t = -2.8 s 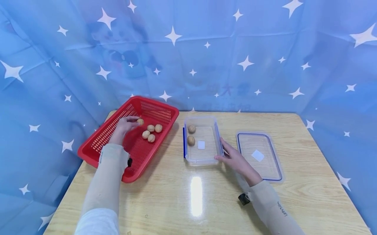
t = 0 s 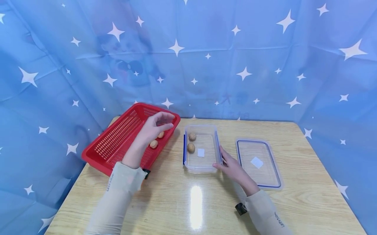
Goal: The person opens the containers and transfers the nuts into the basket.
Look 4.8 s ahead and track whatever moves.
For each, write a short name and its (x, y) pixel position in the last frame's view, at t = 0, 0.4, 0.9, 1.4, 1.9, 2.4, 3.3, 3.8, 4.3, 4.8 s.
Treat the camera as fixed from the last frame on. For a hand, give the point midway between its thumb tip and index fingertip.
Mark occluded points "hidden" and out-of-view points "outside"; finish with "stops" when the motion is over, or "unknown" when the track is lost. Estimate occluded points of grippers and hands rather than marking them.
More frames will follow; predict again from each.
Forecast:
light brown walnut: (191, 148) (191, 148) hidden hidden hidden (212, 156) (213, 157) (213, 155) (213, 153) (211, 148)
left hand: (178, 121) (194, 134) (202, 139) (208, 140) (214, 147) (219, 156) (219, 156) (218, 154) (218, 152) (216, 146)

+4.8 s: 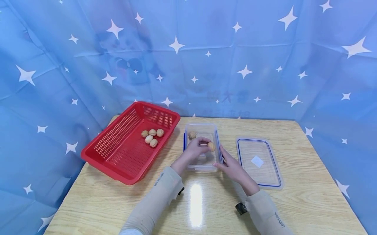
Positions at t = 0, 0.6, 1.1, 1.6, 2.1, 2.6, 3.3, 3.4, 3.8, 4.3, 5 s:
light brown walnut: (211, 147) (205, 131) (190, 114) (162, 108) (144, 113) (139, 122) (138, 132) (138, 132) (141, 137) stops
left hand: (216, 145) (209, 128) (193, 112) (165, 106) (146, 112) (141, 121) (143, 130) (144, 131) (144, 134) (144, 133) (149, 117)

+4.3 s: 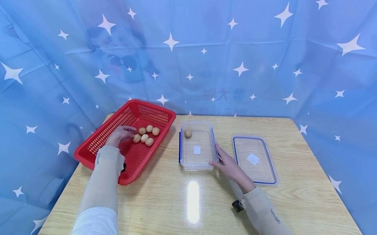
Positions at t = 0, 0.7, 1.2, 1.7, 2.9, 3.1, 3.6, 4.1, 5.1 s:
light brown walnut: (188, 134) (188, 134) (188, 134) (188, 134) (188, 134) (188, 134) hidden hidden (205, 133)
left hand: (139, 132) (144, 116) (152, 109) (161, 107) (187, 115) (191, 118) (203, 125) (207, 139) (211, 133)

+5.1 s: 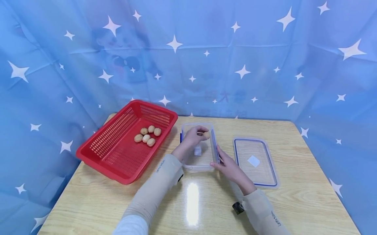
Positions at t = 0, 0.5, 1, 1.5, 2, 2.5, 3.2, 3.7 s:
light brown walnut: (206, 134) (201, 119) (172, 105) (141, 113) (136, 129) (137, 132) (141, 134) (141, 134)
left hand: (213, 134) (206, 119) (176, 104) (145, 111) (141, 128) (140, 131) (143, 132) (144, 126)

